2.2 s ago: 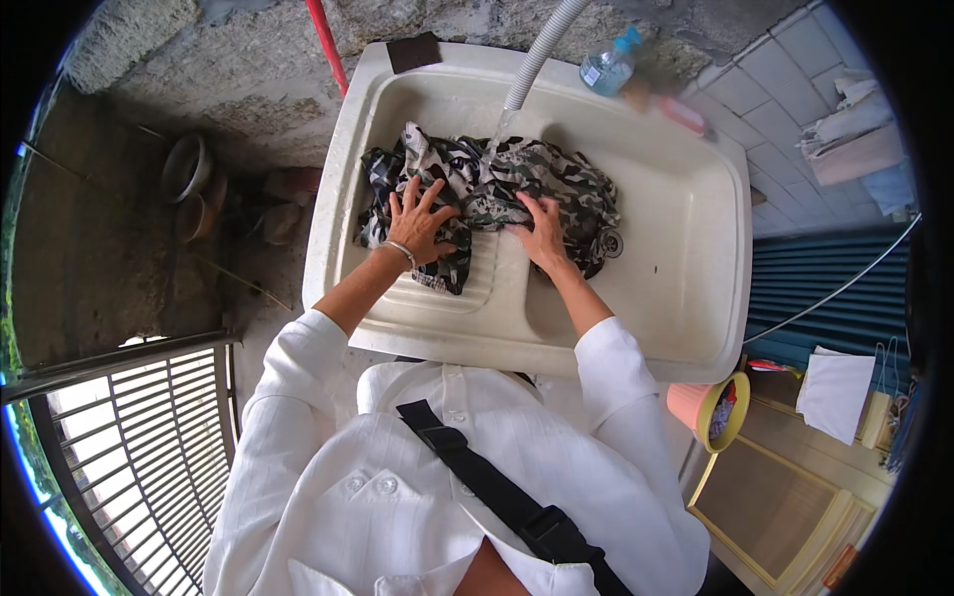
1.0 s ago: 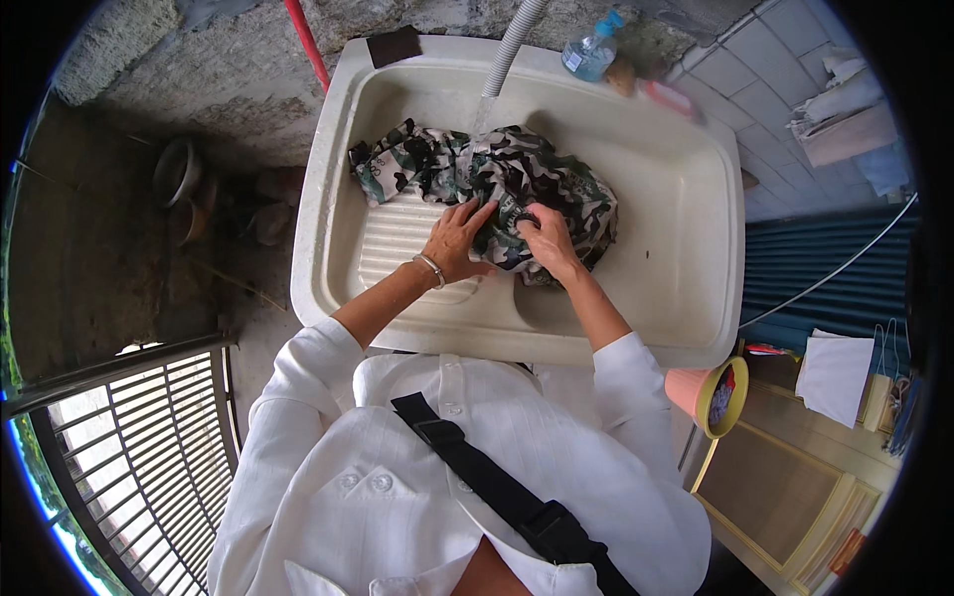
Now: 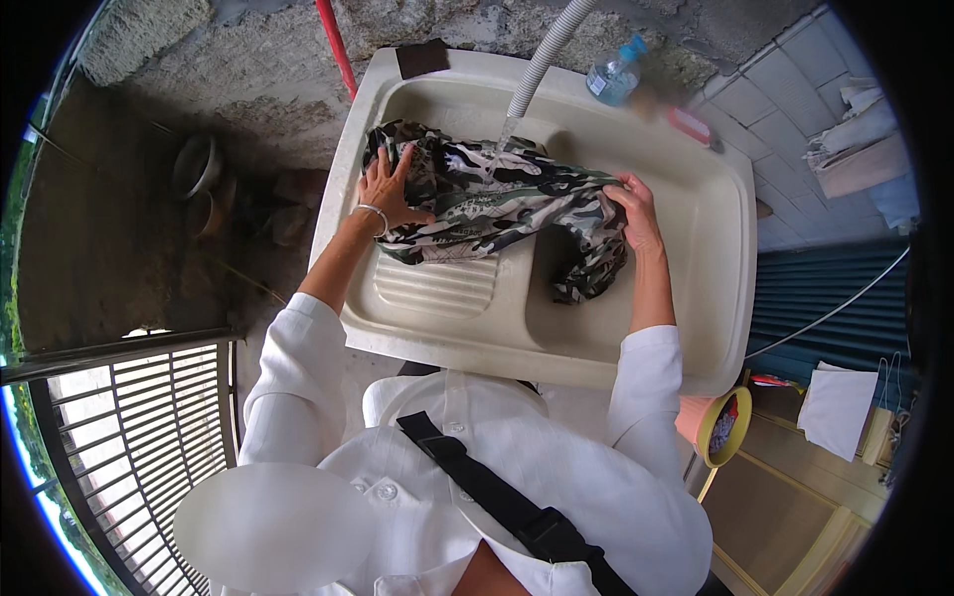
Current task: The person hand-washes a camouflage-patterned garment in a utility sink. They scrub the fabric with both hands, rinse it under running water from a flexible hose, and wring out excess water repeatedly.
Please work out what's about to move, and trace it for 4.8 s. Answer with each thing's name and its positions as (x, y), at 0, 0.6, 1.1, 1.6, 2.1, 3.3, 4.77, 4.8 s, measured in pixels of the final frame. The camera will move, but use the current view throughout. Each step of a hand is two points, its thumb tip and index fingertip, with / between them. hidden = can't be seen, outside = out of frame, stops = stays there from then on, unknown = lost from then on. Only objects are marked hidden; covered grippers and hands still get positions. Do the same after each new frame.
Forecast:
camouflage garment: (499, 204) (512, 223) (523, 234) (530, 208) (532, 201) (533, 229) (526, 239) (526, 238)
left hand: (427, 222)/(413, 144) (439, 213)/(447, 176) (469, 304)/(478, 254) (508, 212)/(511, 191) (480, 166)/(478, 158) (472, 239)/(471, 207) (476, 236)/(472, 238) (477, 236)/(473, 239)
right hand: (596, 193)/(597, 188) (470, 193)/(474, 173) (486, 271)/(492, 243) (498, 168)/(501, 162) (500, 160)/(504, 158) (482, 240)/(488, 232) (474, 246)/(482, 234) (474, 247)/(481, 238)

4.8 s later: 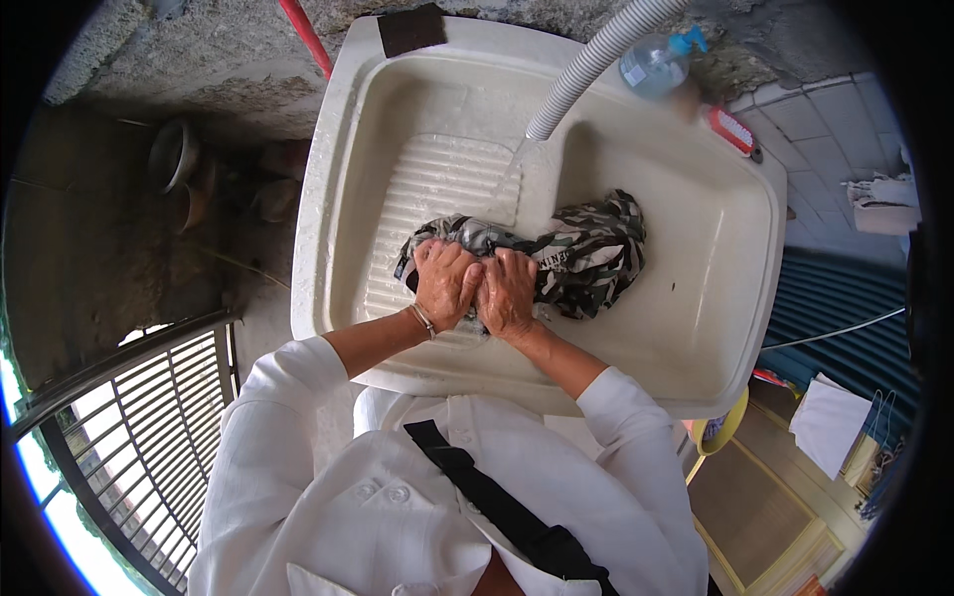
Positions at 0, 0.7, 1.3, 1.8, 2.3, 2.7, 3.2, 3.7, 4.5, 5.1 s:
camouflage garment: (537, 258) (539, 253) (583, 292) (593, 270) (567, 206) (499, 228) (510, 241) (527, 246) (527, 217) (493, 191)
left hand: (479, 257)/(475, 256) (474, 249)/(471, 232) (543, 315)/(539, 299) (529, 302)/(529, 289) (504, 180)/(538, 194) (448, 186)/(446, 160) (472, 216)/(455, 196) (472, 253)/(472, 204) (484, 227)/(490, 188) (453, 141)/(463, 114)
right hand: (476, 266)/(484, 254) (476, 255)/(485, 232) (559, 284)/(568, 287) (581, 253)/(610, 214) (609, 233)/(598, 177) (520, 164)/(529, 148) (485, 230)/(489, 213) (481, 212)/(486, 187) (490, 183)/(498, 171) (471, 140)/(476, 128)

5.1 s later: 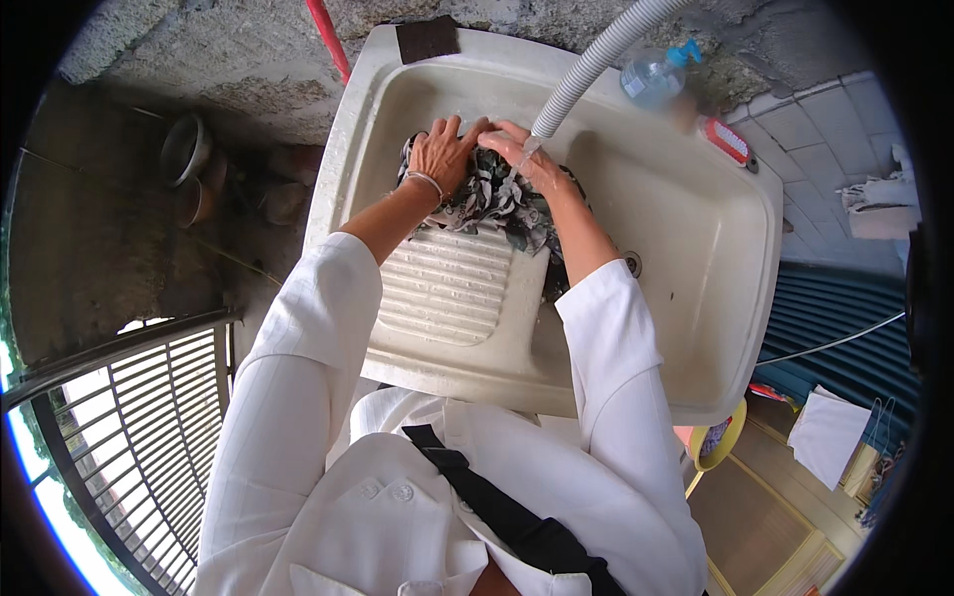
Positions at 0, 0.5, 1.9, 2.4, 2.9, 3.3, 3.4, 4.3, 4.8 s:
camouflage garment: (499, 198) (514, 272) (532, 229) (534, 264) (536, 236) (537, 268) (538, 260) (548, 238) (554, 254)
left hand: (464, 148)/(475, 124) (472, 267)/(464, 250) (496, 215)/(505, 193) (480, 227)/(478, 236) (496, 193)/(491, 175) (480, 245)/(476, 248) (488, 218)/(484, 223) (493, 199)/(483, 206) (493, 231)/(487, 211)
right hand: (481, 149)/(486, 138) (483, 280)/(485, 252) (521, 159)/(510, 159) (490, 252)/(492, 238) (504, 193)/(511, 178) (486, 253)/(489, 245) (492, 228)/(495, 218) (501, 204)/(506, 198) (500, 229)/(504, 210)

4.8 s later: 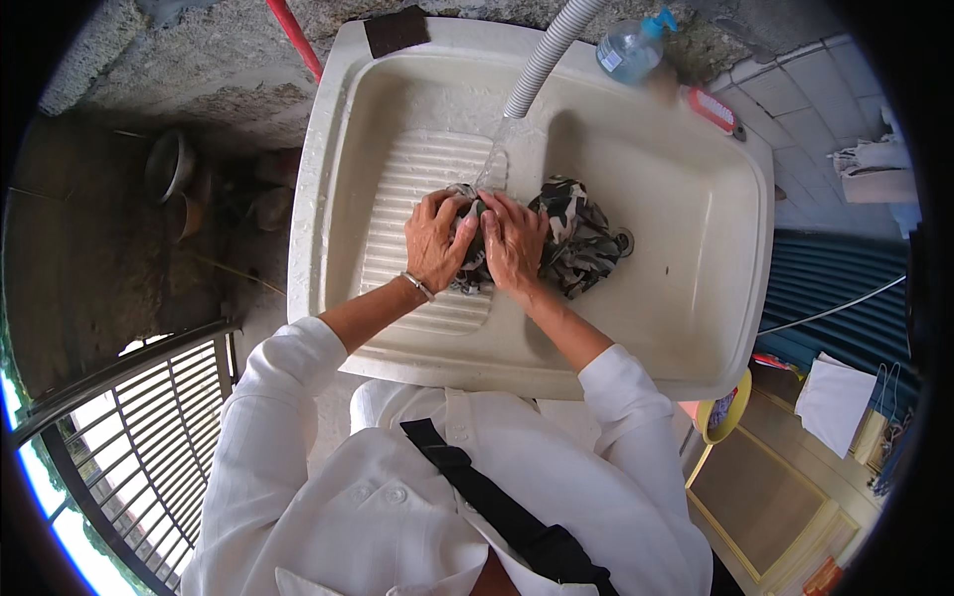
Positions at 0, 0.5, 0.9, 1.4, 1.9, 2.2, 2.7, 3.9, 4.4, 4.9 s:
camouflage garment: (540, 238) (537, 227) (495, 204) (509, 186) (518, 197) (519, 209) (542, 222) (697, 286) (619, 255) (509, 217)
left hand: (475, 221)/(468, 201) (482, 191)/(475, 198) (367, 156)/(420, 152) (379, 160)/(366, 147) (446, 210)/(443, 210) (510, 209)/(490, 212) (467, 213)/(470, 199) (513, 284)/(526, 253) (610, 244)/(593, 155) (419, 175)/(397, 133)
right hand: (483, 217)/(485, 197) (493, 195)/(488, 197) (558, 205)/(569, 163) (600, 185)/(601, 179) (627, 188)/(622, 187) (527, 263)/(545, 215) (651, 235)/(654, 183) (865, 193)/(855, 189) (743, 32)/outside (521, 159)/(537, 130)

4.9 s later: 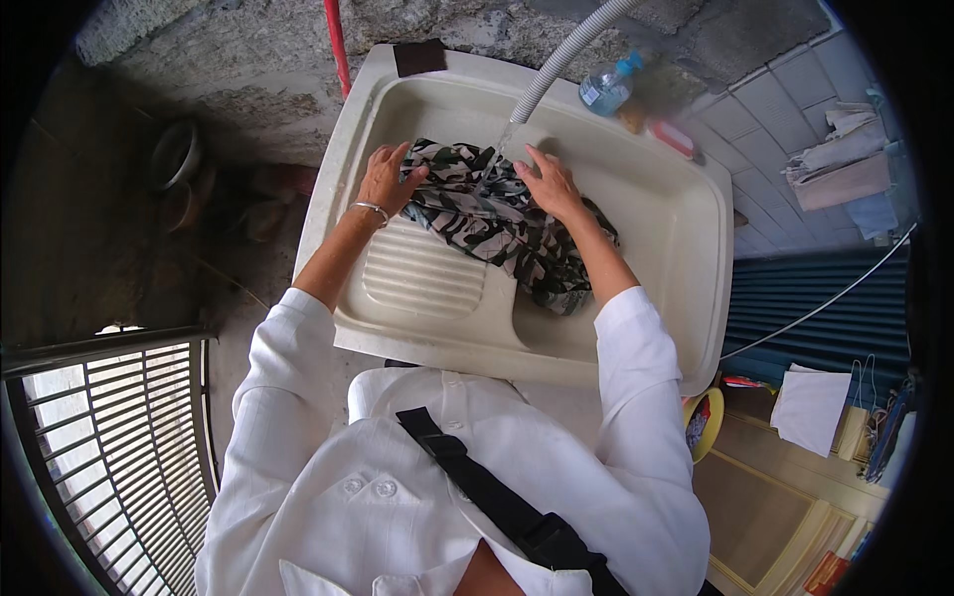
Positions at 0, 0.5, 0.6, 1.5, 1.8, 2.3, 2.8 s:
camouflage garment: (499, 219) (521, 238) (524, 223) (534, 220) (527, 215) (530, 227) (534, 220)
left hand: (427, 176)/(411, 140) (458, 234)/(451, 232) (464, 195)/(454, 202) (465, 194)/(464, 183) (460, 208)/(475, 196) (464, 200)/(457, 195) (464, 195)/(458, 184)
right hand: (512, 169)/(526, 149) (467, 248)/(473, 240) (473, 211)/(479, 210) (478, 198)/(484, 192) (487, 158)/(493, 150) (476, 207)/(479, 197) (477, 201)/(489, 192)

